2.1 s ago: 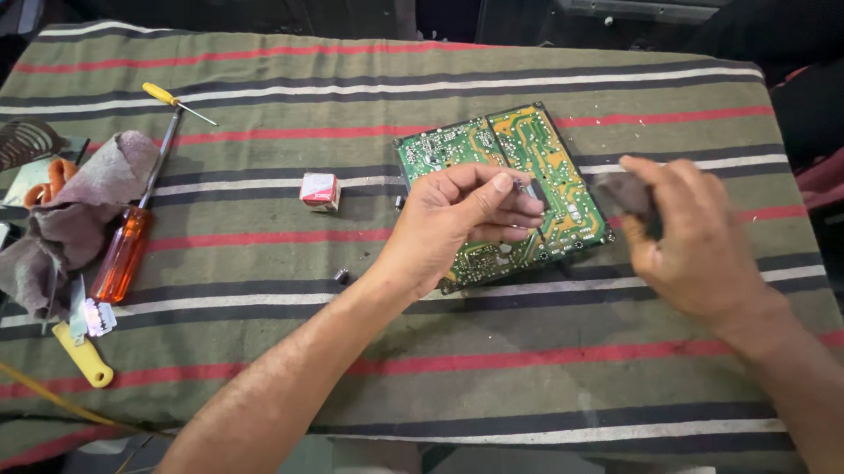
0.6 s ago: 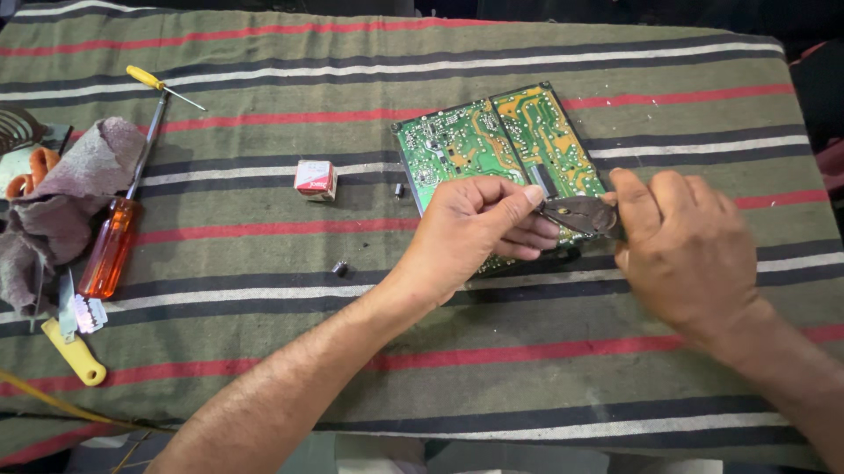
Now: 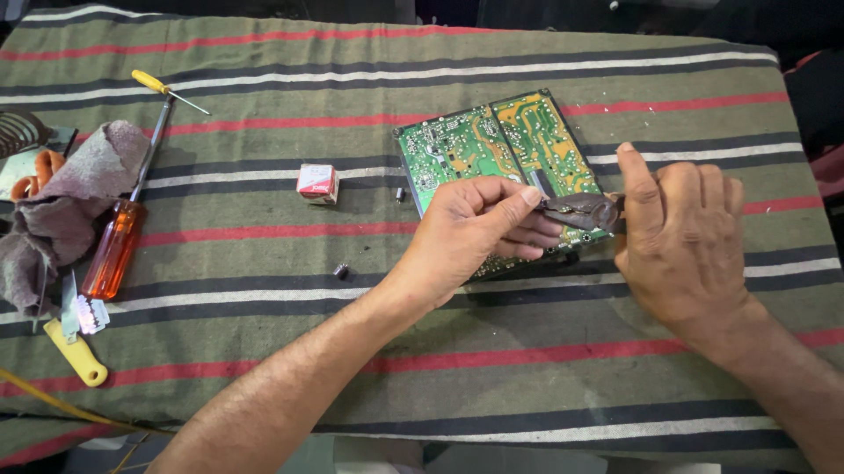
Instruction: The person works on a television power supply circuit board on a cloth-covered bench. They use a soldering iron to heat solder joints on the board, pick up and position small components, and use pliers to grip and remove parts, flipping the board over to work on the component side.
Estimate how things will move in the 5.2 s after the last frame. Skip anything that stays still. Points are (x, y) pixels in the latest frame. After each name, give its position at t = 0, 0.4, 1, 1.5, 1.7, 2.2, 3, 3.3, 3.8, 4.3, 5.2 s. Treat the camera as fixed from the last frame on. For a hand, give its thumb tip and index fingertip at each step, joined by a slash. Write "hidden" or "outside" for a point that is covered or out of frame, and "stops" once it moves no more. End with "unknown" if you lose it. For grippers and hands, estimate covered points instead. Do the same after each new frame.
green-handled pliers: (616, 213) (629, 203) (631, 205) (621, 207) (621, 212) (622, 205) (616, 209) (619, 213) (622, 209) (621, 208) (696, 170)
small dark capacitor: (542, 201) (540, 196) (544, 194) (543, 196) (546, 197) (541, 192) (540, 187) (541, 192) (543, 194) (540, 195) (510, 171)
left hand: (526, 190)/(543, 205) (522, 186)/(539, 200) (527, 192)/(547, 184) (531, 197)/(550, 184) (534, 199)/(552, 186) (532, 198)/(551, 177) (535, 196)/(553, 174) (536, 201)/(555, 182) (536, 200)/(558, 180) (532, 201)/(555, 184) (492, 169)/(512, 167)
right hand: (636, 206)/(624, 148) (650, 199)/(638, 134) (645, 223)/(637, 145) (643, 204)/(634, 141) (634, 208)/(629, 156) (630, 225)/(624, 147) (614, 236)/(624, 152) (621, 240)/(625, 175) (628, 233)/(624, 168) (631, 213)/(619, 169) (591, 175)/(588, 163)

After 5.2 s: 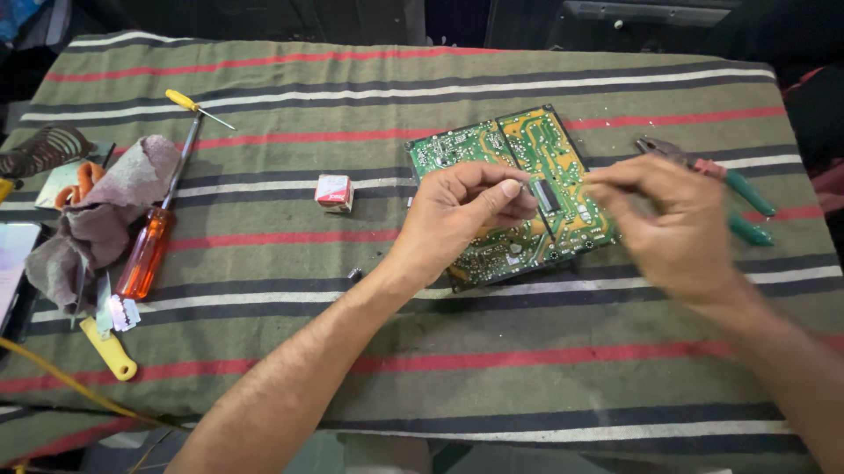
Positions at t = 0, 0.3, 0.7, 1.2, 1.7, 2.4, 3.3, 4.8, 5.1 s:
green and brown circuit board: (512, 198) (512, 198) (512, 198) (512, 198) (518, 196) (637, 87) (596, 132) (527, 165) (534, 161)
small dark capacitor: (524, 186) (500, 176) (468, 161) (411, 140) (397, 128) (433, 80) (580, 51) (540, 103) (615, 52)
left hand: (507, 184)/(525, 182) (486, 176)/(504, 173) (451, 161)/(473, 147) (403, 136)/(414, 138) (390, 126)/(397, 125) (425, 91)/(428, 71) (574, 68)/(576, 33) (527, 110)/(518, 91) (500, 101)/(515, 72)
right hand: (597, 189)/(594, 178) (511, 187)/(511, 171) (477, 169)/(478, 157) (486, 218)/(495, 179) (497, 290)/(485, 238) (726, 111)/(708, 94) (709, 118)/(668, 154) (540, 120)/(538, 85) (624, 56)/(630, 42)

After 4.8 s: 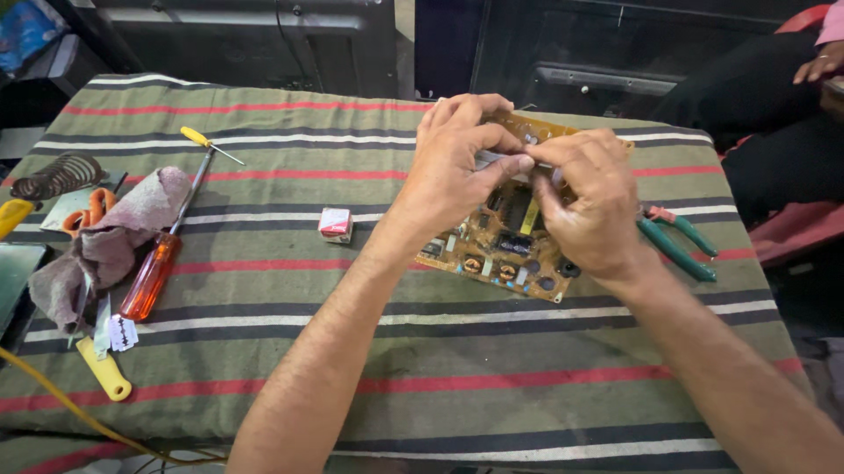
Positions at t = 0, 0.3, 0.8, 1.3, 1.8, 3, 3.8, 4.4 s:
green and brown circuit board: (514, 211) (514, 208) (497, 218) (490, 227) stops
small dark capacitor: (535, 162) (591, 129) (544, 153) (541, 155) (536, 161) stops
left hand: (525, 167)/(518, 153) (503, 159)/(517, 138) (480, 171)/(501, 136) (479, 192)/(500, 144) (485, 194)/(496, 154) (486, 194)/(497, 154) (484, 196)/(490, 158) (487, 197)/(486, 167)
right hand: (535, 175)/(535, 149) (598, 132)/(601, 123) (551, 157)/(554, 148) (548, 160)/(547, 150) (544, 165)/(545, 159) (535, 170)/(540, 164) stops

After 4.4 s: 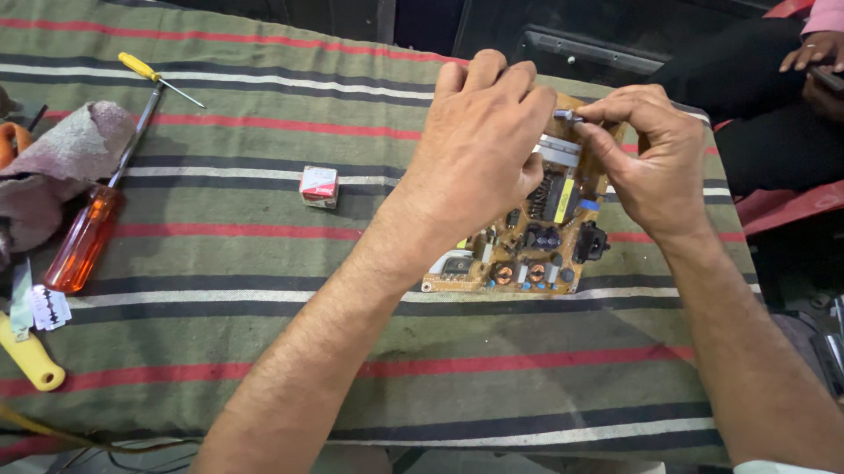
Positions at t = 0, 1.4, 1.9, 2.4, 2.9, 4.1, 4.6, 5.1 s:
green and brown circuit board: (526, 195) (526, 197) (538, 197) (535, 197) (541, 196) (533, 197) (541, 194) (544, 195)
small dark capacitor: (576, 118) (581, 119) (589, 123) (586, 126) (595, 127) (590, 123) (601, 110) (602, 111)
left hand: (526, 154)/(534, 115) (533, 153)/(542, 118) (521, 135)/(571, 71) (549, 143)/(553, 80) (552, 149)/(559, 93) (535, 157)/(554, 107) (553, 163)/(571, 90) (559, 164)/(574, 89)
right hand: (580, 130)/(585, 118) (581, 131)/(588, 118) (592, 136)/(596, 122) (585, 139)/(591, 122) (604, 143)/(604, 123) (599, 128)/(598, 112) (610, 116)/(611, 100) (611, 116)/(612, 105)

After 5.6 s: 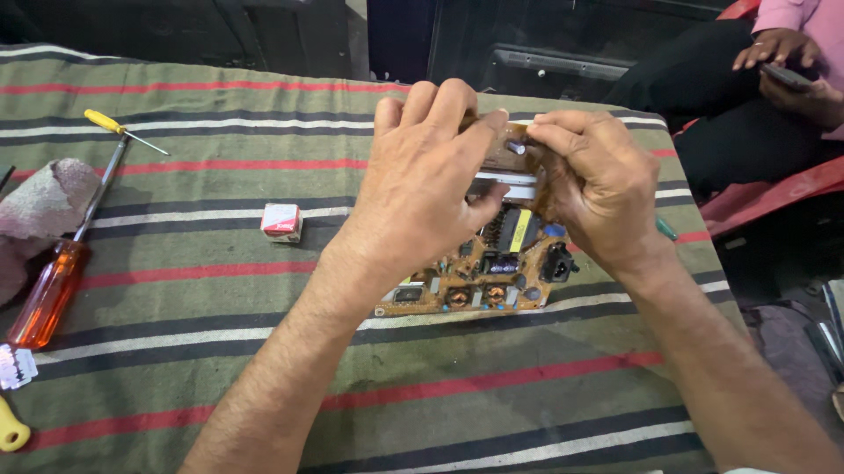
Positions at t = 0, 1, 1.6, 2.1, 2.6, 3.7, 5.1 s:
green and brown circuit board: (480, 221) (488, 225) (539, 218) (568, 186) (507, 156) (454, 220) (452, 225)
left hand: (499, 190)/(503, 118) (524, 166)/(504, 136) (538, 163)/(524, 131) (544, 145)/(516, 122) (477, 164)/(491, 162) (384, 233)/(388, 231) (390, 241)/(395, 239)
right hand: (541, 144)/(534, 126) (534, 162)/(528, 131) (600, 161)/(603, 149) (603, 161)/(621, 141) (506, 209)/(524, 182) (404, 219)/(402, 210) (398, 226)/(397, 217)

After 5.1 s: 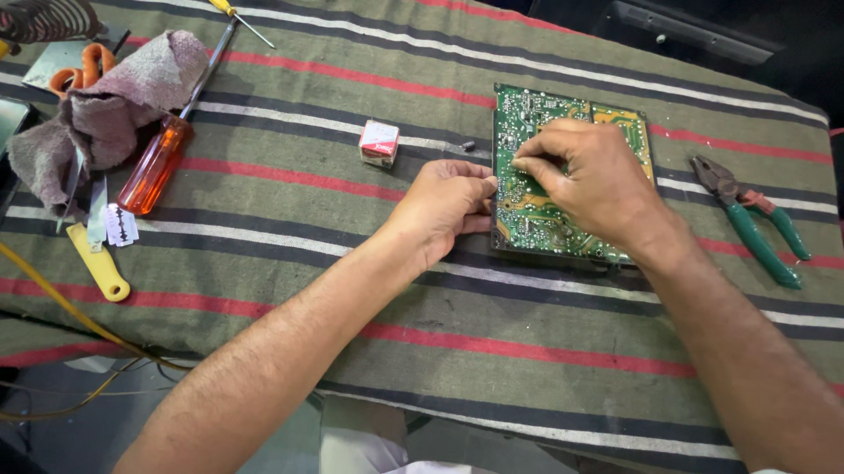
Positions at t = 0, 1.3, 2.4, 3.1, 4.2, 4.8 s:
green and brown circuit board: (571, 178) (546, 190) (508, 168) (541, 172) (546, 175) (558, 180)
yellow soldering iron: outside outside outside (539, 59) (522, 65) (625, 95)
left hand: (497, 182)/(502, 180) (497, 177)/(505, 178) (457, 181)/(465, 177) (488, 192)/(495, 171) stops
right hand: (520, 166)/(520, 156) (434, 133)/(442, 131) outside (575, 27)/(561, 43) (540, 28)/(533, 44) (691, 87)/(674, 94)

